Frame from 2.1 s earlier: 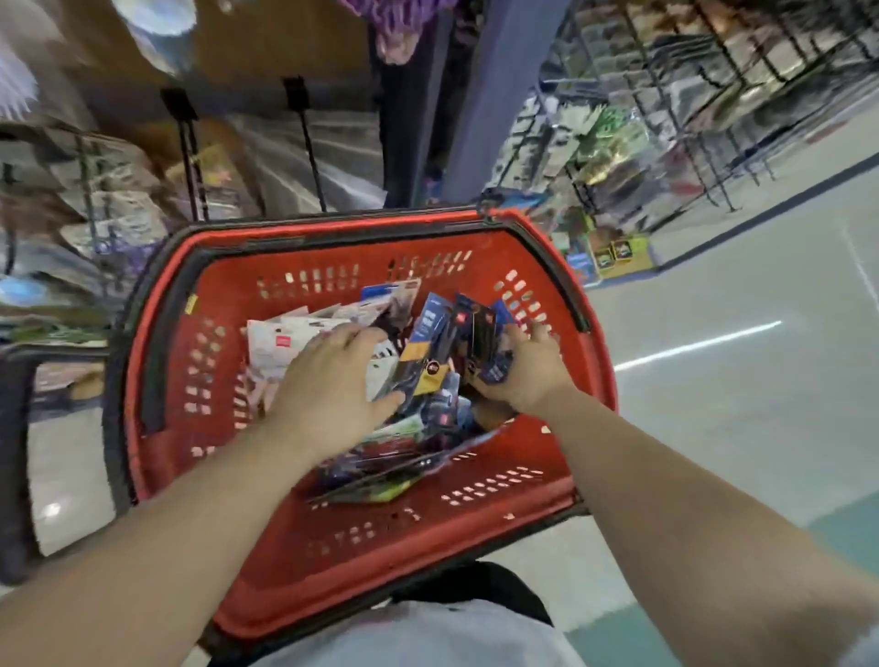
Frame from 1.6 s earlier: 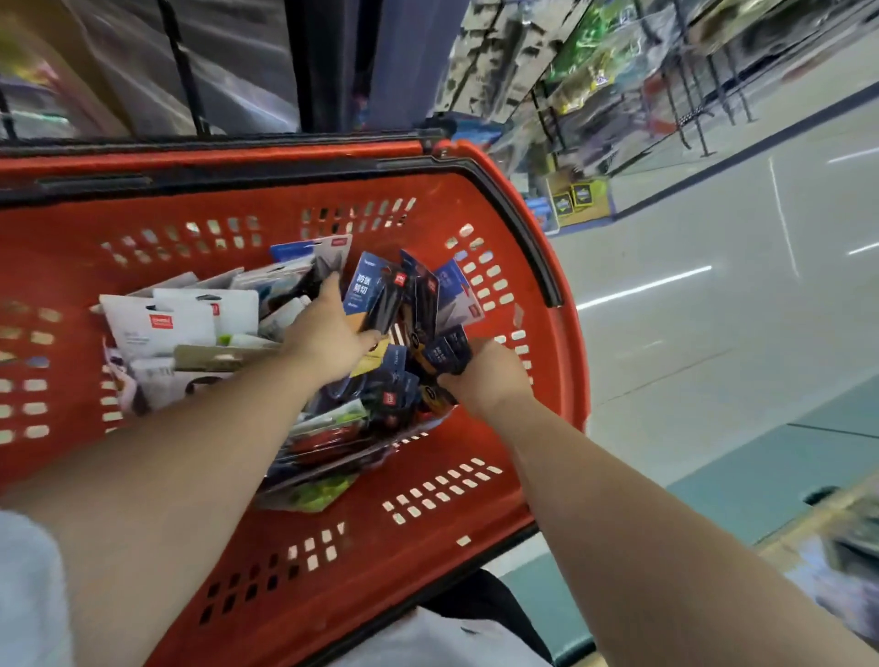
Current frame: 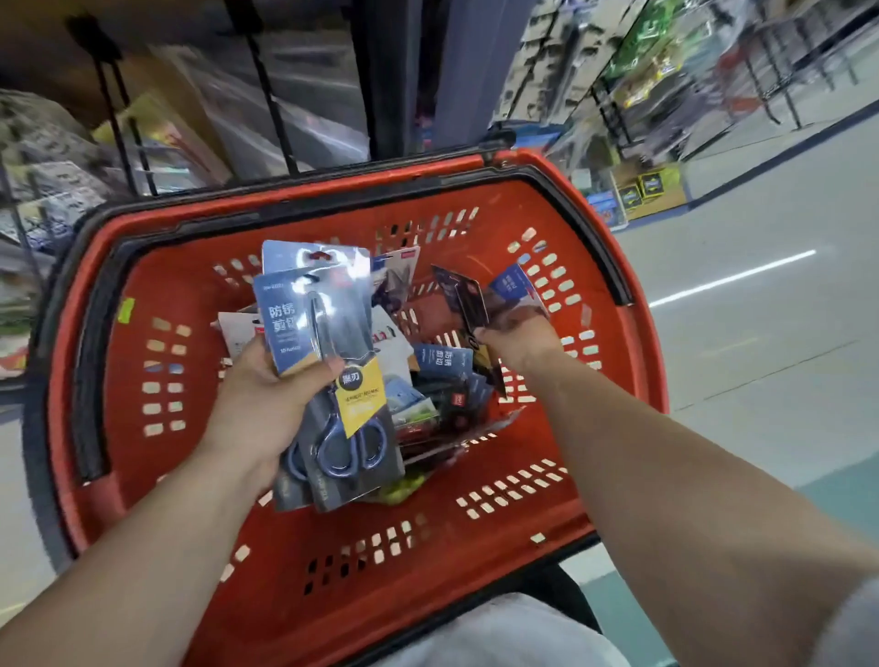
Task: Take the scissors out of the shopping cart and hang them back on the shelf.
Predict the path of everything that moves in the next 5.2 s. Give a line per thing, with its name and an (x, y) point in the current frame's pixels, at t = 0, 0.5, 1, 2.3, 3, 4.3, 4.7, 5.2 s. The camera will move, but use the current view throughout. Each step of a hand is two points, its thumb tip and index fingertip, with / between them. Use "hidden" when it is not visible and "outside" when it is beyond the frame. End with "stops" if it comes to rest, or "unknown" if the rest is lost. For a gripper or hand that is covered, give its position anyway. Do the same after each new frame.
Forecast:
small navy and yellow scissors pack: (330, 385) (336, 374) (348, 358) (227, 358) hidden hidden hidden hidden
large navy and yellow scissors packs: (316, 256) (320, 250) (338, 204) hidden hidden hidden hidden hidden
large navy and yellow scissors pack: (467, 314) (483, 294) (458, 363) (300, 401) (328, 384) (281, 528) (312, 502) (365, 490)
light blue scissors pack: hidden hidden hidden hidden (456, 249) (210, 415) (220, 406) (181, 364)
black scissors on white and blue card: hidden hidden hidden hidden hidden (403, 433) (431, 276) (307, 340)
left hand: (341, 363)/(327, 334) (342, 361)/(334, 329) (382, 331)/(382, 304) (319, 385)/(294, 355) (340, 363)/(312, 337) (245, 416)/(218, 376) (254, 402)/(223, 371) (266, 350)/(273, 333)
right hand: (474, 330)/(489, 331) (501, 286)/(501, 277) (476, 286)/(459, 287) (479, 413)/(488, 411) (499, 305)/(510, 286) (427, 413)/(422, 395) (515, 331)/(500, 298) (398, 389)/(354, 314)

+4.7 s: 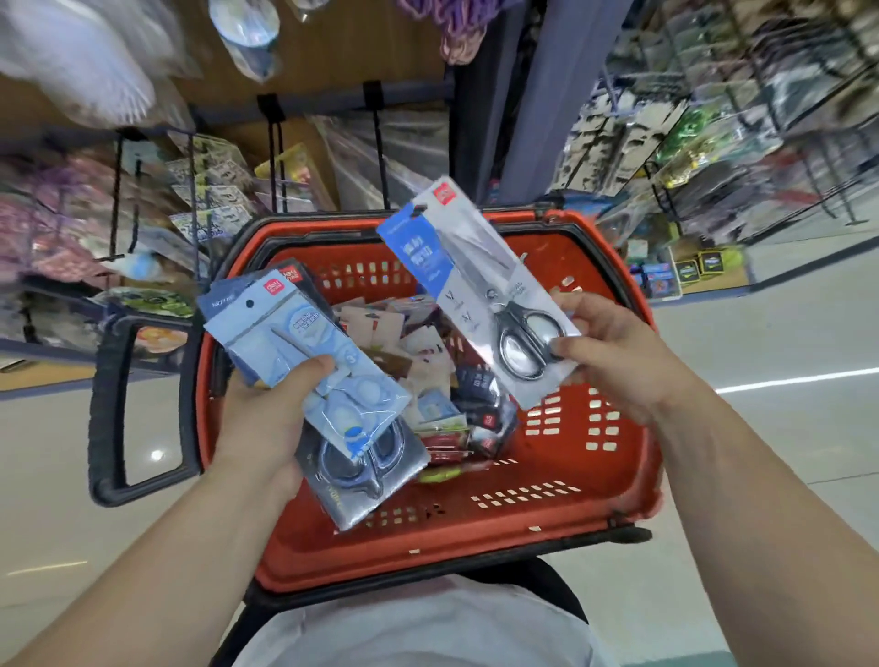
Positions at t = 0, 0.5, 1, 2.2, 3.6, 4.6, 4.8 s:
large navy and yellow scissors pack: (354, 461) (399, 456) (375, 475) (398, 484) (405, 471) (442, 492) (461, 488)
light blue scissors pack: (309, 360) (297, 319) hidden (270, 305) hidden hidden hidden
black scissors on white and blue card: (481, 292) (382, 320) (308, 368) (365, 351) (318, 269) (304, 238) (299, 234)
red-handled scissors pack: hidden hidden hidden (551, 358) (426, 328) (408, 331) (397, 353)
non-stick black scissors pack: hidden hidden hidden (553, 514) (507, 441) (522, 383) (507, 289)
left hand: (333, 362)/(316, 337) (354, 320)/(358, 313) (309, 365)/(320, 360) (371, 353)/(367, 326) (379, 305)/(382, 277) (379, 313)/(406, 289) (375, 322)/(401, 302)
right hand: (543, 346)/(533, 316) (441, 370)/(419, 306) (423, 309)/(410, 313) (572, 235)/(566, 233) (414, 303)/(450, 291) (452, 300)/(462, 284) (506, 255)/(510, 234)

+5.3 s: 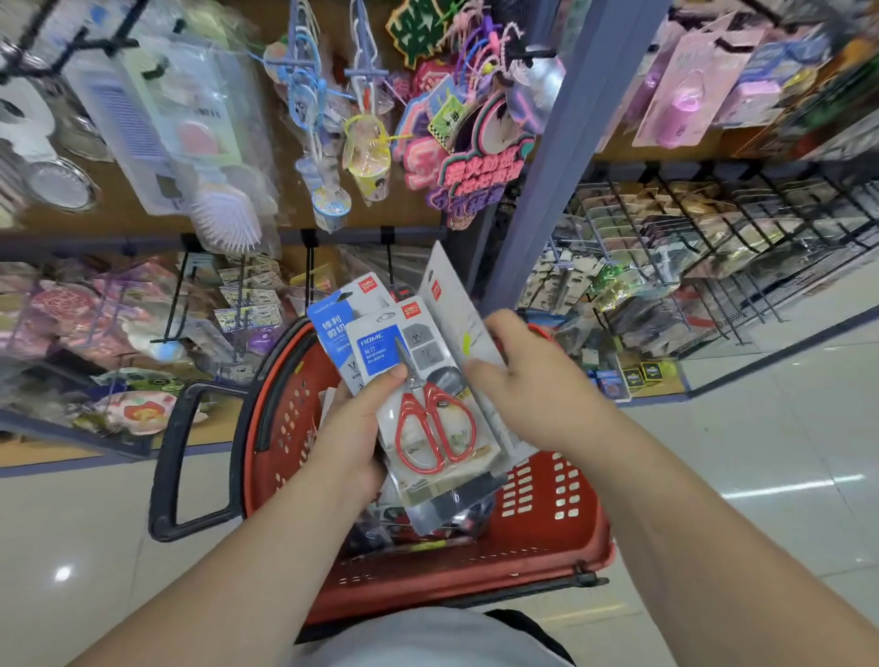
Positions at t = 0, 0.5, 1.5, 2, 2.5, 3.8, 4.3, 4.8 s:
large navy and yellow scissors pack: (453, 506) (412, 516) (14, 401) outside outside outside outside outside
black scissors on white and blue card: (343, 323) (289, 322) outside outside hidden outside outside outside
red-handled scissors pack: (423, 399) (367, 408) outside outside outside outside hidden outside
non-stick black scissors pack: (470, 351) (433, 386) (228, 223) outside outside outside stops
left hand: (414, 368)/(403, 353) (348, 369)/(374, 354) outside outside outside outside outside outside
right hand: (465, 356)/(471, 347) (406, 399)/(444, 353) (246, 222)/(264, 194) outside outside unknown

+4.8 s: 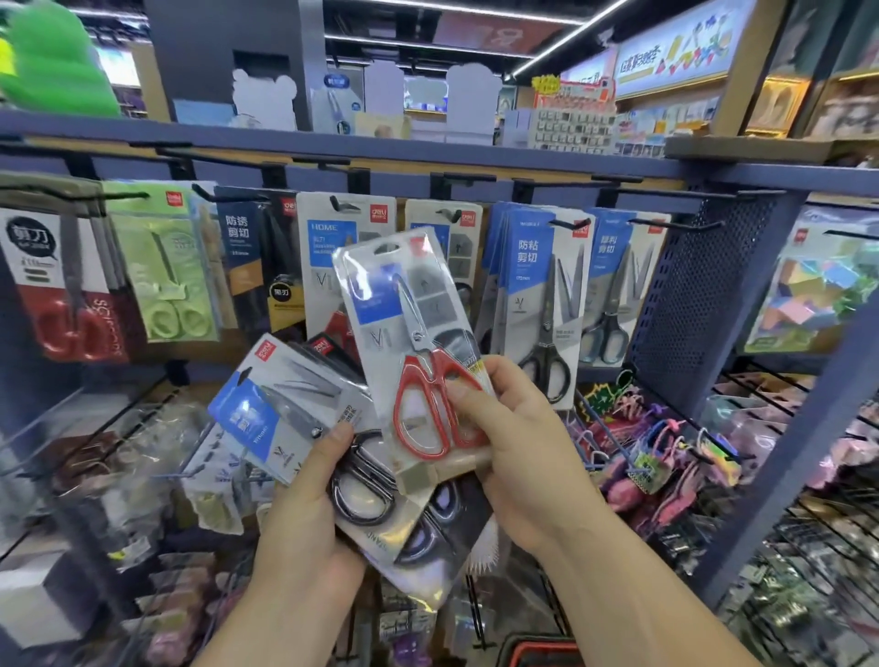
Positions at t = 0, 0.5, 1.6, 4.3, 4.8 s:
large navy and yellow scissors pack: (439, 536) (385, 509) (337, 517) hidden (452, 538)
light blue scissors pack: hidden (170, 430) (121, 420) hidden (397, 427)
black scissors on white and blue card: (316, 447) (269, 430) (241, 436) (546, 316) (546, 316)
red-handled scissors pack: (419, 358) (463, 329) (444, 280) stops
left hand: (351, 424)/(356, 404) (295, 410)/(311, 387) (246, 414)/(272, 394) unknown
right hand: (445, 391)/(443, 383) (488, 373)/(493, 367) (373, 343)/(403, 318) (556, 376)/(572, 363) (463, 468)/(473, 411)

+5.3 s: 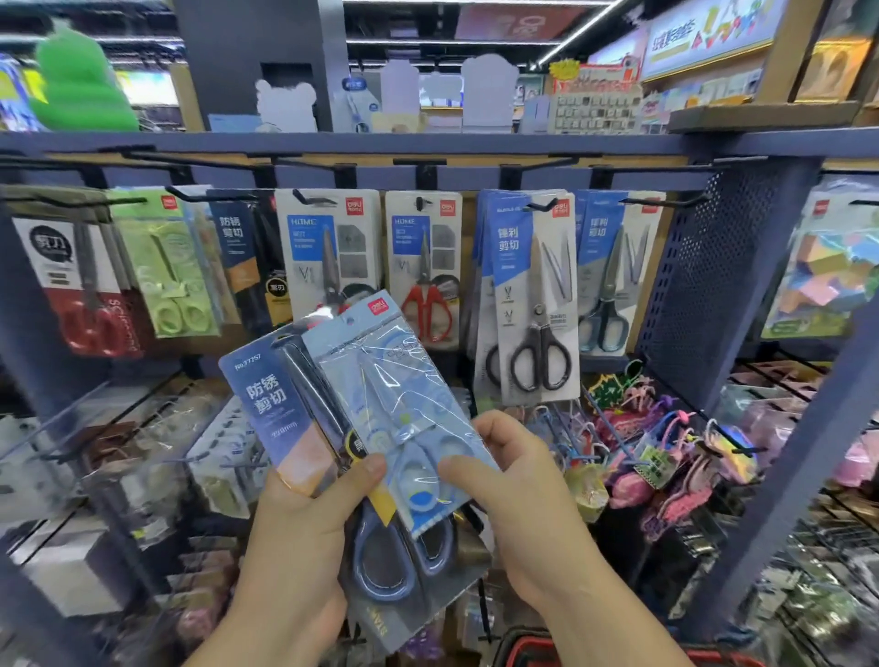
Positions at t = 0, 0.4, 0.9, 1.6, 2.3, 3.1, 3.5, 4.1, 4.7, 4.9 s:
small navy and yellow scissors pack: hidden hidden hidden hidden hidden hidden outside (63, 363) (60, 370) (47, 382)
large navy and yellow scissors pack: (357, 488) (215, 525) outside outside outside outside outside (4, 335) (32, 337) (25, 334)
light blue scissors pack: (401, 410) (314, 443) (145, 421) (50, 294) (123, 266) (10, 233) stops
left hand: (385, 465)/(375, 408) (290, 496)/(279, 438) (60, 475)/(68, 421) outside outside outside (2, 378)/(23, 364) (74, 376)/(90, 365) (86, 365)/(86, 341) (68, 352)/(67, 325)
right hand: (437, 465)/(452, 455) (326, 443)/(330, 421) (186, 345)/(168, 356) (66, 199)/(100, 248) (155, 201)/(155, 239) outside (11, 442)/(88, 393) (100, 413)/(140, 368) (136, 391)/(164, 356) (159, 384)/(153, 354)

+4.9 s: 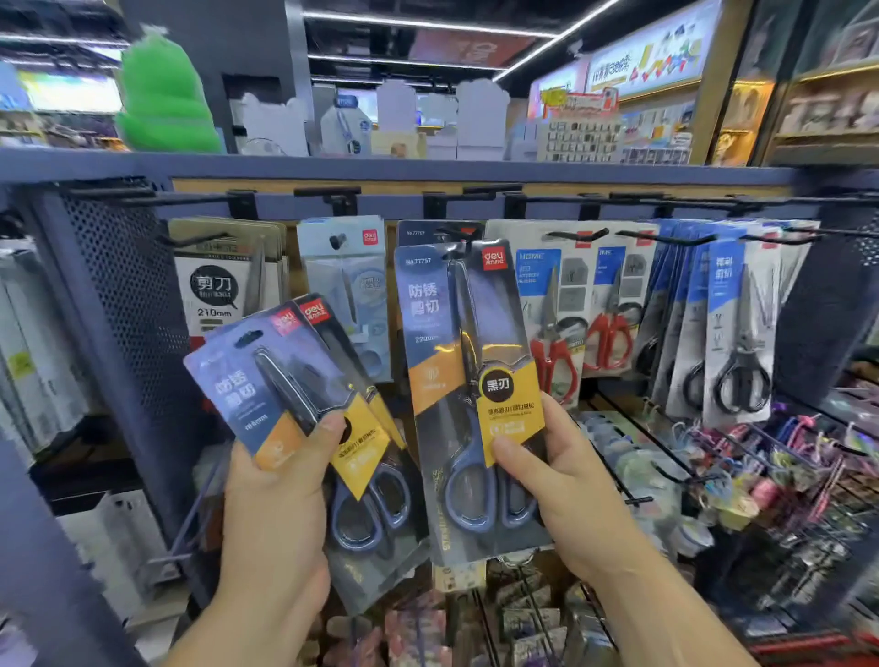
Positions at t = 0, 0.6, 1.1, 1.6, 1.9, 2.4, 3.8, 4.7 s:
small navy and yellow scissors pack: (313, 447) (288, 441) (286, 450) (329, 440) (386, 411) (430, 394) (464, 342) (442, 307)
large navy and yellow scissors packs: (343, 351) (327, 350) (328, 356) (364, 350) (296, 373) (346, 407) (326, 435) (366, 438)
large navy and yellow scissors pack: (474, 402) (486, 372) (447, 328) (431, 301) (431, 301) (431, 301) hidden hidden
left hand: (335, 410)/(315, 378) (306, 407)/(276, 374) (300, 420)/(274, 384) (344, 419)/(328, 380) (322, 397)/(347, 382) (366, 421)/(370, 388) (299, 406)/(299, 369) (339, 407)/(338, 370)
right hand: (491, 440)/(488, 407) (494, 414)/(488, 386) (455, 348)/(452, 364) (342, 504)/(380, 408) (393, 446)/(412, 408) (428, 425)/(448, 414) (483, 363)/(477, 360) (374, 475)/(398, 416)

